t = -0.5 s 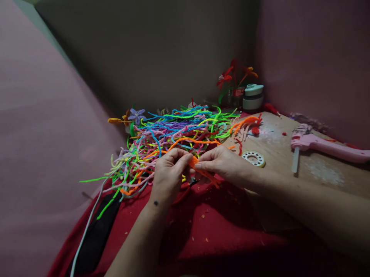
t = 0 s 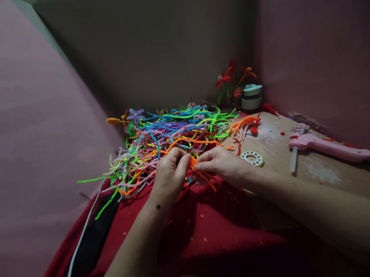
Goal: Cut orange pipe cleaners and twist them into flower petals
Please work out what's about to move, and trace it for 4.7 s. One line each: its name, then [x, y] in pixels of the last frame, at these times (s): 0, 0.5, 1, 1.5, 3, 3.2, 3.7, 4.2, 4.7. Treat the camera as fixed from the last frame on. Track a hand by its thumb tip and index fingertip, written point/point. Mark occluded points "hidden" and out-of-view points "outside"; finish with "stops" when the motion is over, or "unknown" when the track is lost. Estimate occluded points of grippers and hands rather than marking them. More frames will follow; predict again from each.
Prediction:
orange pipe cleaner petal: [193, 163] [196, 162] [194, 164] [193, 163] [199, 156] [200, 157] stops
left hand: [189, 157]/[189, 163] [195, 158]/[194, 158] [195, 158]/[191, 165] [190, 152]/[186, 163] [199, 166]/[199, 170] [201, 164]/[199, 170] [203, 162]/[202, 171] [201, 162]/[200, 167] [204, 162]/[201, 169]
right hand: [195, 169]/[197, 177] [194, 167]/[198, 175] [193, 172]/[200, 181] [192, 168]/[195, 175] [197, 151]/[198, 159] [198, 155]/[199, 158] [200, 161]/[201, 162] [201, 162]/[200, 164] [199, 157]/[200, 161]

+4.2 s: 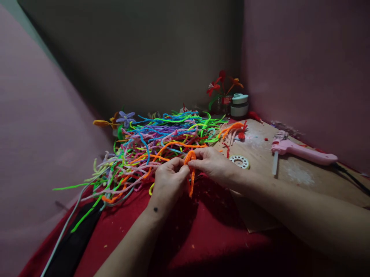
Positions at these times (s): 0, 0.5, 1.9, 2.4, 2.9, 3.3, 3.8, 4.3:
left hand: [191, 167]/[190, 172] [194, 167]/[190, 174] [185, 170]/[187, 172] [187, 170]/[193, 166] [194, 163]/[191, 160] [196, 168]/[194, 155] [196, 172]/[196, 168] [192, 165]/[192, 166]
right hand: [191, 167]/[190, 169] [189, 162]/[189, 166] [189, 164]/[188, 166] [190, 163]/[190, 164] [188, 161]/[185, 160] [190, 156]/[191, 157] [192, 150]/[194, 152] [189, 156]/[189, 156]

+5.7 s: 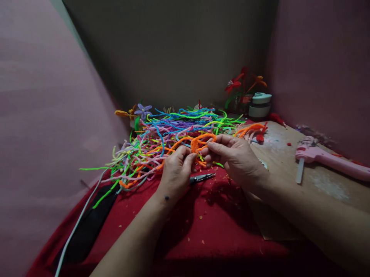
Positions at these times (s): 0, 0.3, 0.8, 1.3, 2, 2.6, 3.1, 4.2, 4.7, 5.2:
orange pipe cleaner petal: [198, 145] [197, 146] [196, 149] [202, 148] [208, 157] [205, 160] [201, 163] [201, 162] [199, 161] [197, 163]
left hand: [196, 154]/[195, 161] [202, 157]/[199, 158] [203, 160]/[200, 156] [202, 156]/[203, 158] [201, 161]/[195, 166] [201, 155]/[202, 151] [198, 158]/[198, 161] [198, 158]/[198, 163] [200, 156]/[196, 162] [199, 158]/[193, 166]
right hand: [207, 145]/[210, 148] [205, 150]/[206, 154] [205, 159]/[205, 164] [203, 152]/[202, 150] [206, 144]/[210, 151] [198, 163]/[203, 170] [195, 169]/[206, 179] [200, 167]/[211, 180] [203, 165]/[201, 166] [206, 166]/[201, 169]

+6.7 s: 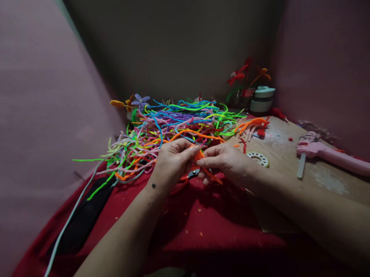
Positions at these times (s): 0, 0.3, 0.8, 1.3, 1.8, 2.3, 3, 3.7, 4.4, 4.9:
orange pipe cleaner petal: [199, 158] [199, 158] [196, 158] [199, 156] [199, 156] [201, 155] [202, 143] [209, 139] stops
left hand: [202, 147]/[197, 155] [202, 148]/[196, 156] [203, 153]/[202, 158] [197, 146]/[200, 148] [198, 145]/[197, 152] [201, 147]/[201, 155] [197, 145]/[194, 149] [204, 153]/[205, 160] [206, 154]/[208, 156] [207, 156]/[208, 159]
right hand: [195, 163]/[202, 170] [196, 164]/[199, 170] [198, 168]/[198, 170] [198, 164]/[202, 170] [196, 161]/[205, 170] [197, 162]/[203, 169] [201, 151]/[204, 152] [206, 141]/[206, 145] [207, 142]/[208, 143] [206, 145]/[208, 146]

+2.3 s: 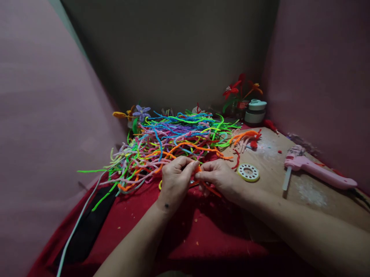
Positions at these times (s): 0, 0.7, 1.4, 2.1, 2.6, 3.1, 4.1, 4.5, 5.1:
orange pipe cleaner petal: [198, 170] [198, 159] [205, 155] [203, 156] [204, 156] [204, 156] [206, 156] [205, 159] [201, 161]
left hand: [198, 163]/[197, 169] [194, 160]/[191, 163] [201, 168]/[201, 173] [202, 169]/[204, 171] [203, 172]/[204, 175] [203, 173]/[207, 176] [205, 166]/[203, 172] [200, 165]/[197, 173] [197, 167]/[198, 173]
right hand: [194, 176]/[200, 183] [198, 166]/[200, 167] [202, 158]/[202, 160] [203, 159]/[204, 159] [202, 162]/[203, 162] [203, 161]/[204, 166] [203, 163]/[207, 167] [203, 165]/[203, 169] [201, 160]/[202, 168]

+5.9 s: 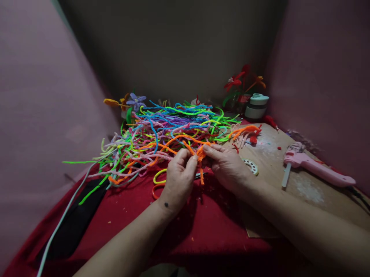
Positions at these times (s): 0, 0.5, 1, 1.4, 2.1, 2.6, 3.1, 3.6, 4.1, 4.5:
orange pipe cleaner petal: [201, 152] [205, 152] [199, 155] [195, 162] [194, 158] [195, 164] [204, 152] [206, 153] [211, 149] [212, 148]
left hand: [199, 156]/[198, 165] [192, 151]/[190, 151] [188, 149]/[191, 147] [197, 160]/[198, 164] [199, 161]/[197, 167] [192, 156]/[194, 161] [203, 163]/[196, 168] [192, 153]/[190, 161] [212, 168]/[205, 175] [209, 170]/[205, 174]
right hand: [202, 150]/[201, 154] [197, 154]/[199, 162] [194, 162]/[198, 169] [191, 171]/[201, 179] [195, 169]/[200, 177] [192, 171]/[196, 180] [198, 157]/[199, 158] [197, 160]/[199, 160] [202, 153]/[203, 154] [203, 151]/[207, 154]

